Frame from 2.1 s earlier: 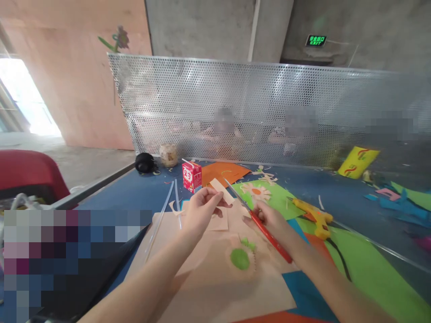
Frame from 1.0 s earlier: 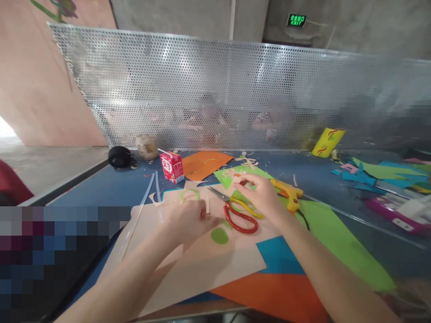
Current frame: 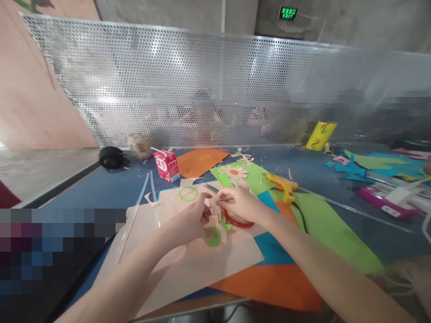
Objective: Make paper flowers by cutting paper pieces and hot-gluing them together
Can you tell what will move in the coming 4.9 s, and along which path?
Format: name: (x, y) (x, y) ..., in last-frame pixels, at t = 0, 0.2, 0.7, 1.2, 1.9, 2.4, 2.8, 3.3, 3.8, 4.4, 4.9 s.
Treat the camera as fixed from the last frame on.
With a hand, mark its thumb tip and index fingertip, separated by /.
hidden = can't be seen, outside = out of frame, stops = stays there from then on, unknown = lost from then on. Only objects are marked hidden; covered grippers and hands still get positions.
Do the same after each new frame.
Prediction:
beige paper strip: (215, 203) (214, 201) (210, 194) (218, 198) (223, 187) (254, 155) (281, 139) (276, 153) (226, 190) (234, 181) (230, 187)
beige paper flower with green center: (213, 236) (213, 231) (213, 225) (214, 228) (212, 215) (201, 188) (204, 185) (201, 184) (201, 188) (215, 202) (217, 206)
left hand: (213, 233)/(213, 204) (212, 215)/(212, 195) (216, 211)/(207, 182) (218, 213)/(210, 188) (217, 211)/(214, 199) (203, 185)/(198, 194) (201, 179)/(200, 190) (199, 181)/(197, 185) (211, 191)/(205, 192) (219, 203)/(211, 207) (222, 208)/(215, 208)
right hand: (219, 202)/(215, 204) (217, 202)/(216, 205) (217, 199)/(217, 197) (221, 205)/(219, 207) (225, 189)/(223, 190) (260, 157)/(257, 153) (298, 143)/(291, 136) (278, 152)/(275, 152) (227, 189)/(229, 192) (235, 183)/(235, 184) (228, 194)/(230, 196)

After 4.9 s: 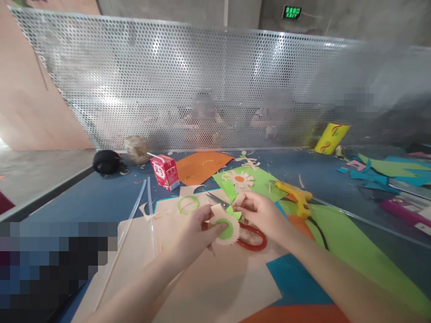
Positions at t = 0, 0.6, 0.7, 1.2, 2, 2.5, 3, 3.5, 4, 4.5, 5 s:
beige paper flower with green center: (225, 230) (222, 225) (222, 225) (225, 221) (223, 229) (223, 231) stops
left hand: (229, 227)/(221, 226) (226, 219)/(211, 220) (224, 217)/(213, 216) (224, 214)/(219, 213) (226, 219)/(220, 220) (226, 220)/(220, 220) (227, 219)/(221, 213) (227, 221)/(221, 213) (227, 221)/(224, 209) (228, 223)/(222, 215) (227, 222)/(219, 213)
right hand: (236, 208)/(238, 211) (234, 210)/(237, 212) (234, 210)/(237, 211) (236, 210)/(236, 203) (233, 214)/(234, 213) (236, 213)/(235, 212) (238, 208)/(239, 208) (238, 206)/(239, 206) (236, 206)/(238, 207) (240, 201)/(241, 202) (235, 206)/(236, 207)

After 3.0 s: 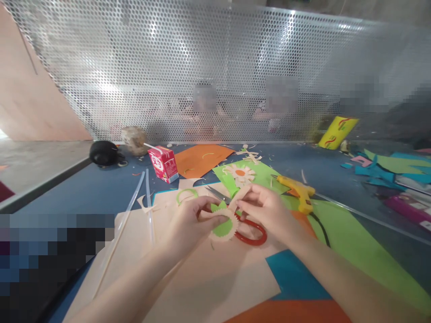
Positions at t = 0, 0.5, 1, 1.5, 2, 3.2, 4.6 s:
beige paper strip: (240, 196) (239, 196) (236, 197) (238, 196) (236, 198) (236, 198) (228, 198)
right hand: (237, 202)/(239, 202) (238, 200)/(239, 200) (236, 200)/(237, 201) (240, 195)/(241, 196) (235, 200)/(236, 201) (235, 202)/(235, 201) (230, 213)/(225, 189)

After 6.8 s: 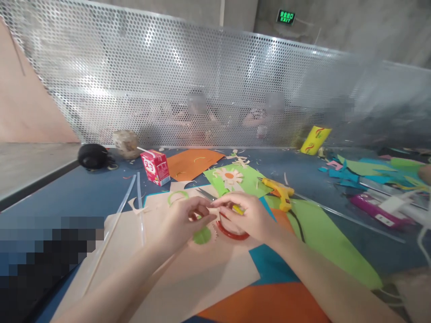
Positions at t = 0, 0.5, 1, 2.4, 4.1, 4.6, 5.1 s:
beige paper strip: (213, 208) (206, 202) (197, 192) (195, 194) hidden hidden hidden
yellow hot glue gun: (280, 190) (278, 189) (278, 180) hidden hidden (288, 164) (259, 177)
thin beige paper scrap: (257, 184) (257, 184) hidden hidden hidden (267, 167) (225, 180)
left hand: (215, 213)/(214, 209) (210, 202)/(206, 212) (200, 193)/(199, 199) (198, 195)/(198, 208) (200, 202)/(190, 213) (198, 199)/(196, 213) (199, 199)/(199, 184)
right hand: (220, 207)/(213, 206) (274, 192)/(285, 192) (277, 186)/(280, 188) unknown

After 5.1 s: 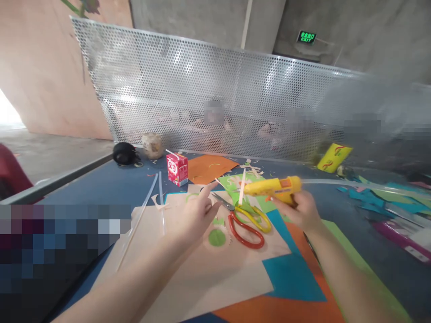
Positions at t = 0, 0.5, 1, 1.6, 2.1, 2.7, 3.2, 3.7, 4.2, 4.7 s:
beige paper strip: hidden hidden hidden (187, 185) (184, 179) (210, 189) stops
yellow hot glue gun: (276, 188) (260, 199) (254, 211) (256, 200) (264, 185) (265, 186) (260, 190) stops
thin beige paper scrap: (242, 187) (230, 200) (227, 227) hidden hidden hidden hidden hidden hidden hidden
left hand: (218, 201)/(217, 188) (224, 203)/(229, 200) (224, 200)/(223, 214) (190, 191)/(187, 192) (182, 174)/(188, 169) (213, 191)/(212, 186) stops
right hand: (272, 197)/(275, 198) (265, 208)/(263, 206) (263, 217)/(261, 218) (263, 208)/(265, 209) (262, 199)/(262, 195) (258, 200)/(257, 204) (256, 201)/(257, 209) stops

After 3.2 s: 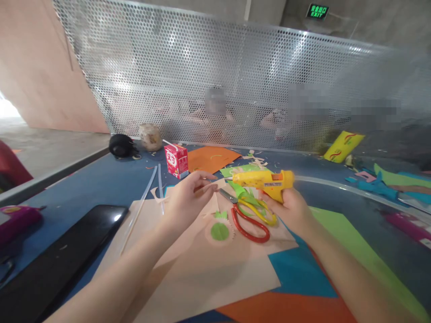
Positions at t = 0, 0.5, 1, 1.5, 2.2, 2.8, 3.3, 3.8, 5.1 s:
beige paper strip: (215, 181) (215, 182) (214, 182) (213, 181) (210, 178) (218, 187) (229, 188) (239, 199) (267, 180)
beige paper flower with green center: (220, 231) (220, 231) (220, 231) (220, 231) (220, 231) (220, 231) (220, 231) (220, 231) (223, 214)
yellow hot glue gun: (267, 181) (266, 182) (267, 182) (264, 183) (293, 164) (293, 184) (305, 185) stops
left hand: (215, 186)/(214, 181) (215, 185)/(214, 181) (215, 185)/(214, 181) (214, 183)/(211, 180) (214, 179)/(209, 176) (219, 188)/(216, 179) (226, 190)/(227, 181) (244, 203)/(241, 181) (226, 200)/(220, 190)
right hand: (261, 194)/(262, 201) (260, 194)/(261, 201) (260, 194)/(259, 198) (260, 195)/(261, 200) (288, 167)/(280, 177) (292, 179)/(294, 188) (263, 184)/(260, 183) (243, 204)/(239, 205) (271, 182)/(274, 185)

